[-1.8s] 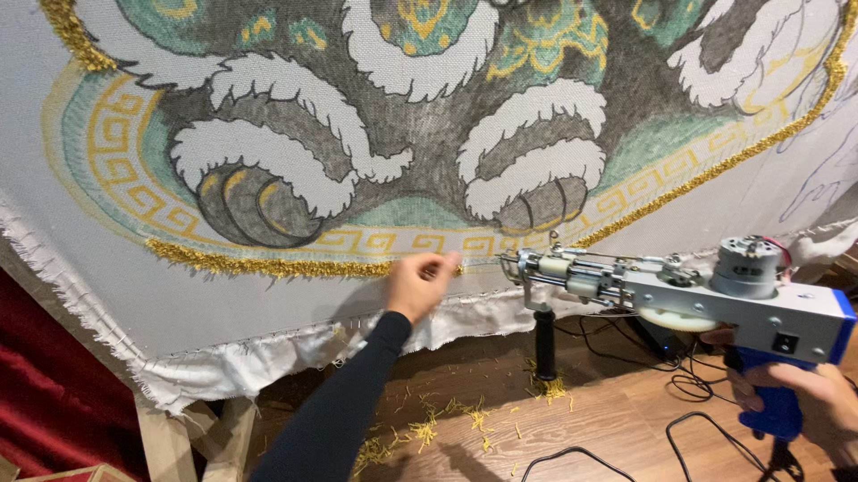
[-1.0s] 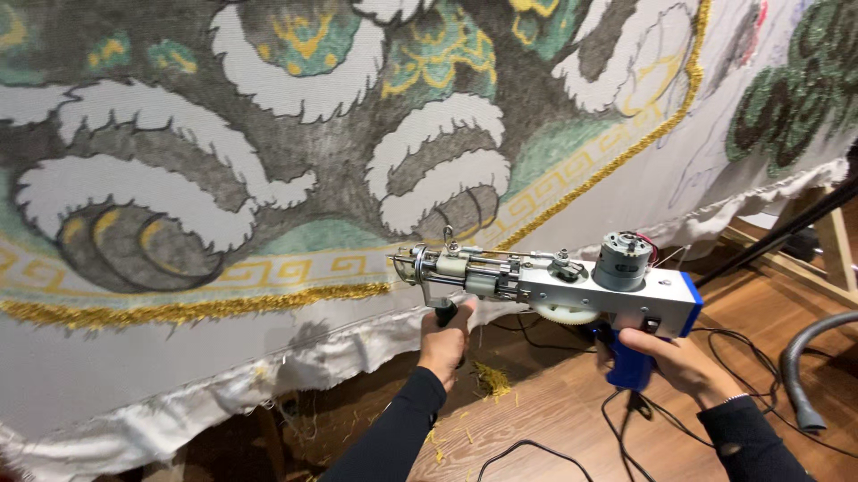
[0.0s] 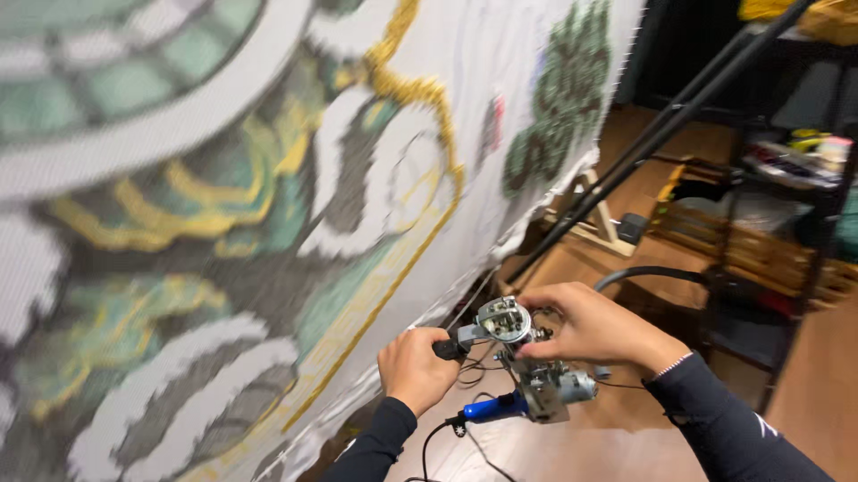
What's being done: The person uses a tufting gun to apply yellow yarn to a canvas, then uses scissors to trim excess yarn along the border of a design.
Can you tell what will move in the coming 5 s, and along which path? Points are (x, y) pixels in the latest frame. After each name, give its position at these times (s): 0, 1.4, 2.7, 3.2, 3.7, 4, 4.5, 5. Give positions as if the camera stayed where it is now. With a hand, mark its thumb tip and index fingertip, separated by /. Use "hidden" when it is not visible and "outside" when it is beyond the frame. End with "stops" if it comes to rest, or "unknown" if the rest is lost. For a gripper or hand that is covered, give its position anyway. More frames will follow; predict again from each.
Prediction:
tufting gun with blue handle: (526, 364) (660, 249) (629, 186) (660, 181) (693, 201) stops
small steel scissors: hidden hidden hidden hidden (828, 181) (663, 192) (761, 123) (773, 338)
left hand: (459, 351)/(447, 351) (608, 218)/(599, 215) (661, 196)/(654, 196) (681, 184)/(667, 170) (687, 119)/(665, 106) (743, 82)/(706, 83) (805, 189)/(759, 186) unknown
right hand: (518, 358)/(512, 316) (676, 218)/(693, 232) (715, 246)/(712, 246) (710, 235)/(708, 239) (810, 181)/(800, 183) (679, 191)/(657, 188) (718, 150)/(674, 188) (783, 372)/(728, 472)

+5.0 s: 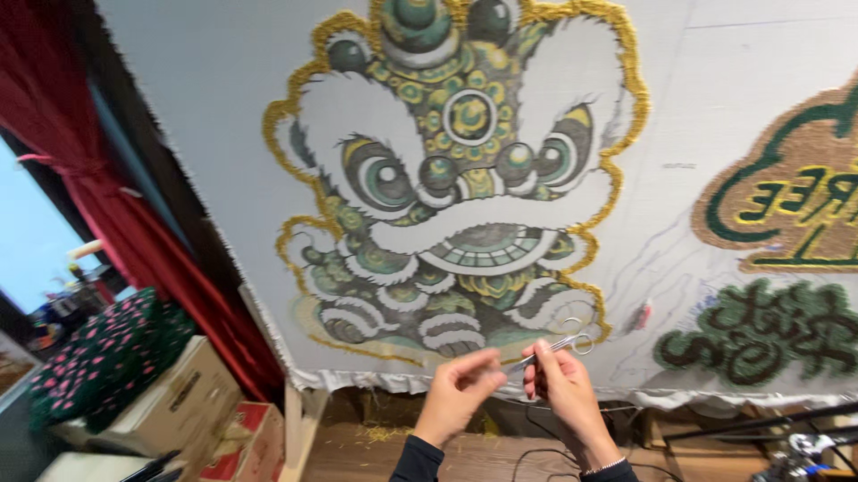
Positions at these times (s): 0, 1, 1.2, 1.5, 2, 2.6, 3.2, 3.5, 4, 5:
small steel scissors: (552, 347) (706, 281) (728, 211) (731, 171) (702, 178) (700, 181) (727, 156) (726, 156) (726, 158) (704, 171)
left hand: (490, 374)/(489, 350) (563, 279)/(556, 272) (605, 228)/(596, 218) (626, 193)/(617, 162) (623, 193)/(621, 146) (648, 171)/(640, 163) (655, 163)/(647, 156) (655, 163)/(647, 158) (658, 164)/(650, 158) (655, 174)/(653, 169)
right hand: (542, 345)/(524, 356) (690, 275)/(677, 274) (710, 209)/(699, 209) (708, 172)/(701, 173) (682, 174)/(677, 172) (678, 175)/(677, 172) (706, 154)/(698, 154) (705, 154)/(698, 154) (705, 156)/(699, 156) (683, 168)/(681, 161)

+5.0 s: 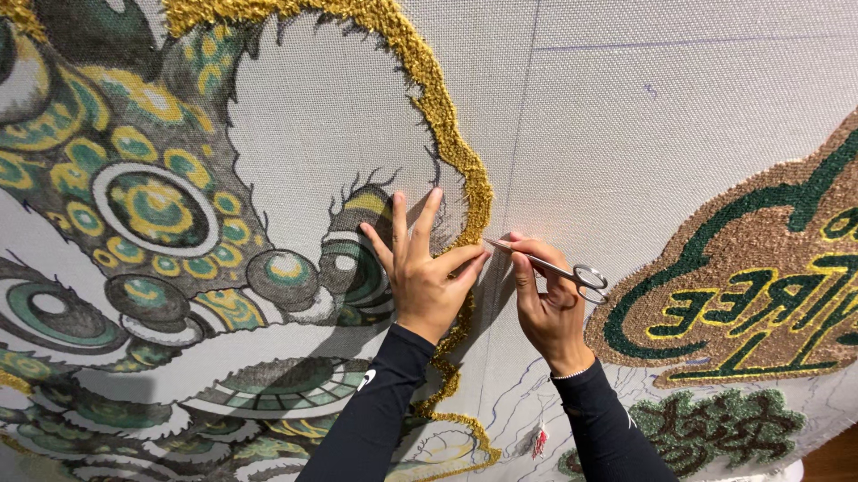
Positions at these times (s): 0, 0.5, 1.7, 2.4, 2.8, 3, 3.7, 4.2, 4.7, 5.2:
small steel scissors: (547, 265) (545, 264) (563, 262) (559, 260) (559, 260) (558, 260) (554, 260) (542, 266) (510, 288) (509, 283)
left hand: (484, 259)/(480, 251) (482, 251)/(466, 246) (485, 274)/(469, 273) (486, 279)/(475, 276) (469, 256)/(459, 251) (474, 266)/(465, 263) (464, 253)/(458, 246) (467, 253)/(458, 242) (463, 302)/(461, 286) (454, 277)/(456, 260)
right hand: (515, 260)/(515, 243) (510, 256)/(509, 244) (526, 254)/(525, 244) (524, 253)/(521, 244) (523, 254)/(521, 244) (522, 253)/(518, 243) (520, 254)/(517, 244) (509, 261)/(508, 249) (508, 307)/(499, 287) (570, 311)/(526, 282)

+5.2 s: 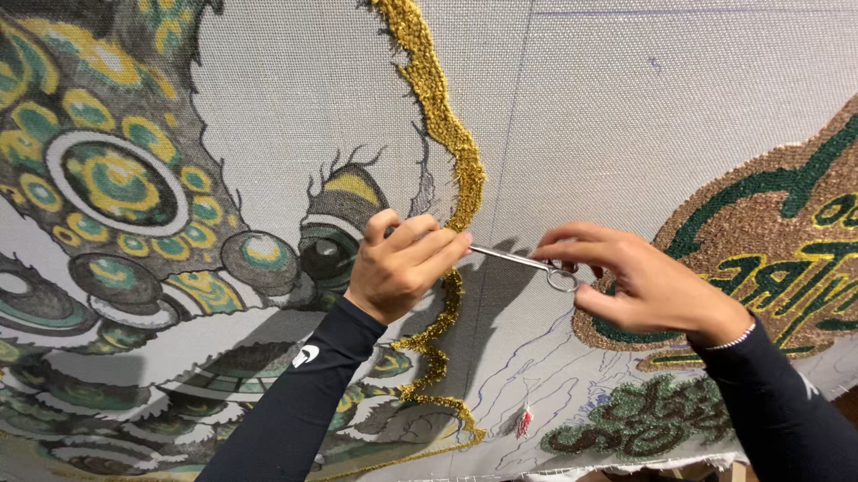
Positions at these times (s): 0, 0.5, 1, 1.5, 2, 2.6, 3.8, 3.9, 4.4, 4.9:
small steel scissors: (520, 260) (520, 243) (514, 229) (513, 229) (521, 239) (515, 236) (521, 236) (525, 232) stops
left hand: (461, 251)/(465, 234) (457, 232)/(440, 210) (450, 224)/(443, 218) (448, 223)/(442, 218) (447, 232)/(439, 228) (449, 233)/(444, 232) (453, 251)/(444, 243) (460, 240)/(451, 234) (457, 241)/(449, 238) (466, 239)/(452, 231)
right hand: (584, 290)/(538, 259) (555, 275)/(529, 236) (558, 258)/(525, 220) (553, 260)/(517, 222) (560, 264)/(532, 229) (556, 260)/(522, 227) (574, 255)/(541, 227) (578, 252)/(545, 224) (575, 250)/(541, 221) (571, 251)/(534, 220)

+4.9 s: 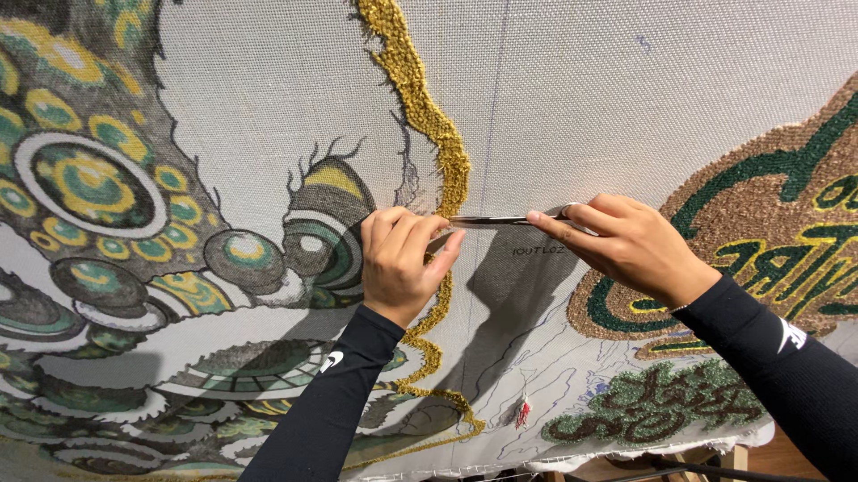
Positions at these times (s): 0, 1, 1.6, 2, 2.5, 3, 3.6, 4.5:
small steel scissors: (515, 221) (525, 228) (515, 227) (514, 227) (536, 217) (529, 204) stops
left hand: (458, 234)/(443, 226) (440, 242)/(426, 238) (444, 227)/(440, 221) (448, 226)/(441, 223) (453, 206)/(444, 191) (456, 202)/(450, 190) stops
right hand: (567, 243)/(528, 212) (566, 254)/(536, 219) (558, 252)/(528, 219) (559, 253)/(520, 219) (567, 246)/(549, 212) (570, 235)/(545, 196) (571, 233)/(541, 198) (568, 239)/(541, 203)

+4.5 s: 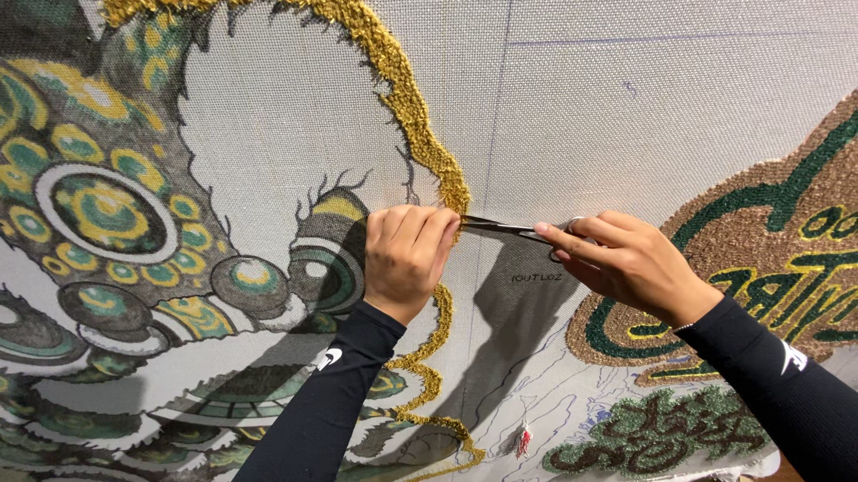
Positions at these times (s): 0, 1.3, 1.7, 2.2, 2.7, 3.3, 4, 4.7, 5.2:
left hand: (456, 222)/(452, 216) (443, 221)/(436, 211) (447, 217)/(441, 210) (447, 222)/(446, 209) (446, 213)/(440, 211) (446, 211)/(438, 208) (449, 208)/(439, 190) (453, 202)/(446, 194) (450, 212)/(442, 189)

